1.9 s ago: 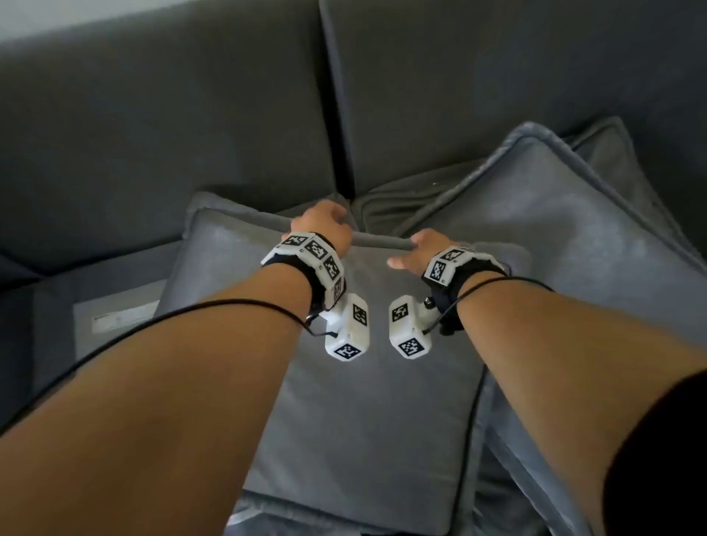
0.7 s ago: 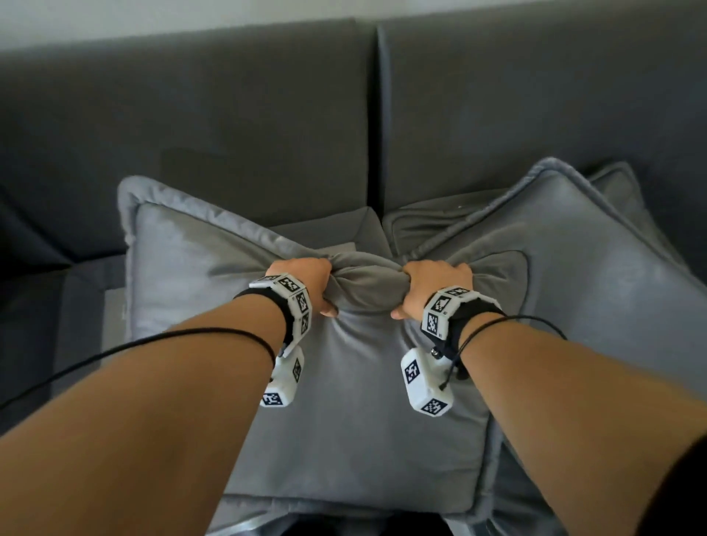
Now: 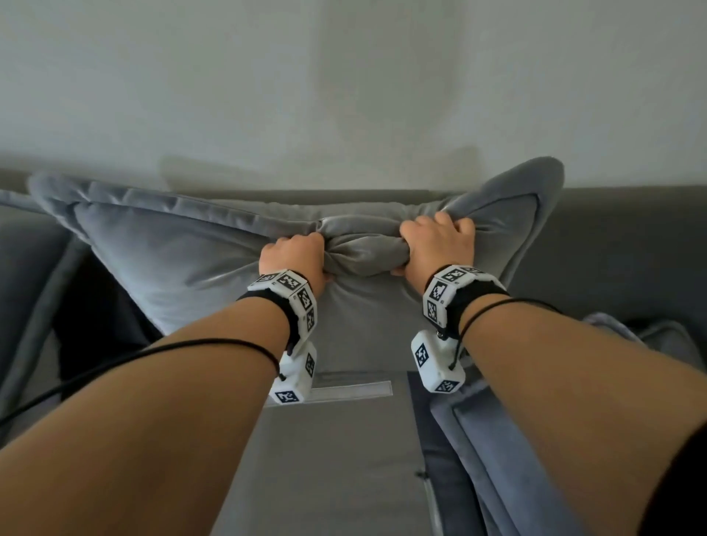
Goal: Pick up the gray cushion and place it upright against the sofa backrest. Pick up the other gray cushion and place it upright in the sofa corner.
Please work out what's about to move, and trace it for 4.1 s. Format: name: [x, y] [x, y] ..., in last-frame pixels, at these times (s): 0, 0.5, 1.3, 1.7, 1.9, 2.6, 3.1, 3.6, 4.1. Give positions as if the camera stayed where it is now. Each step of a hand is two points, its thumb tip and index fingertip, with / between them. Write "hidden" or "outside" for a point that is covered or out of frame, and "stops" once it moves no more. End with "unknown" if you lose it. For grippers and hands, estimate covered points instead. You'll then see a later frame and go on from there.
gray cushion: [320, 290] [319, 251] [513, 192] stops
gray cushion: [541, 442] [541, 442] [541, 442] [541, 442] outside outside outside [674, 519] [646, 504]
left hand: [325, 266]/[315, 249] [333, 290]/[329, 245] [483, 293]/[471, 254] outside/[695, 370] outside outside outside outside outside/[687, 414]
right hand: [392, 263]/[403, 240] [383, 287]/[387, 237] [542, 340]/[587, 290] outside outside outside outside outside [701, 518]/outside

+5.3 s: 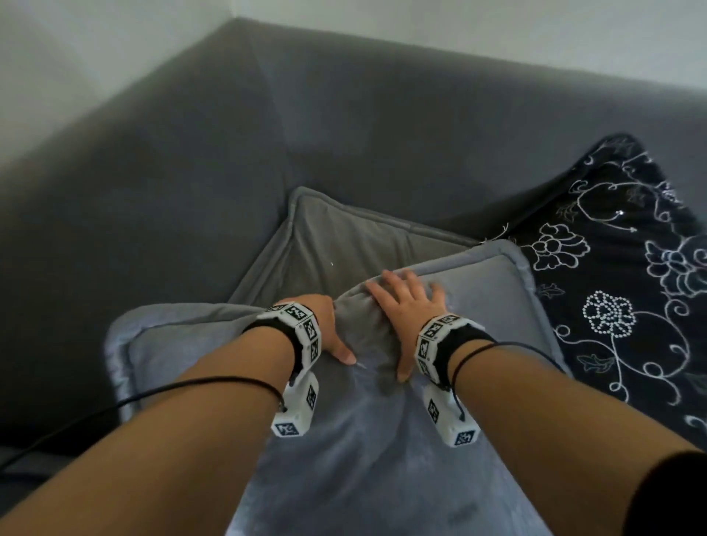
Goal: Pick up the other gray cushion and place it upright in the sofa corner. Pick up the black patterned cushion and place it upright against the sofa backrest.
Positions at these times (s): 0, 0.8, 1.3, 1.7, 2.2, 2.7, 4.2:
gray cushion: [353, 420] [262, 283] [227, 281] [223, 260] [192, 237] [182, 236] hidden
left hand: [361, 365]/[331, 324] [168, 212]/[119, 169] [72, 243]/outside [22, 191]/outside outside [36, 213]/[15, 168] outside
right hand: [399, 380]/[370, 279] [194, 186]/[177, 104] [124, 185]/[85, 144] [89, 124]/[85, 110] [131, 213]/[74, 139] [142, 205]/[100, 136] outside

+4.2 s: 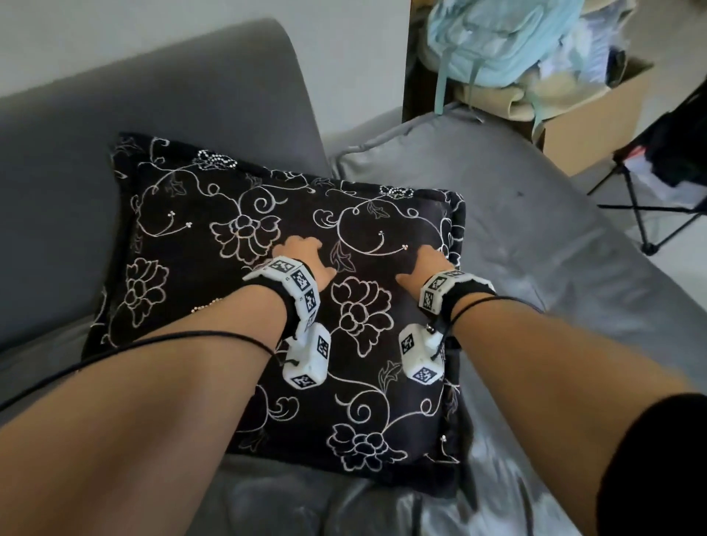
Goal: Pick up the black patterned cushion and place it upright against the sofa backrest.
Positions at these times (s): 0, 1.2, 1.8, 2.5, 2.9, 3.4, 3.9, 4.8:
black floral patterned cushion: [282, 309] [285, 307] [269, 314] [9, 281] outside outside outside outside
left hand: [334, 269]/[316, 242] [340, 222]/[305, 197] [324, 232]/[288, 215] [38, 162]/outside outside outside outside outside
right hand: [394, 277]/[419, 260] [403, 242]/[428, 253] [383, 267]/[409, 264] [146, 158]/[201, 142] outside/[58, 63] outside/[60, 67] outside [22, 146]/outside

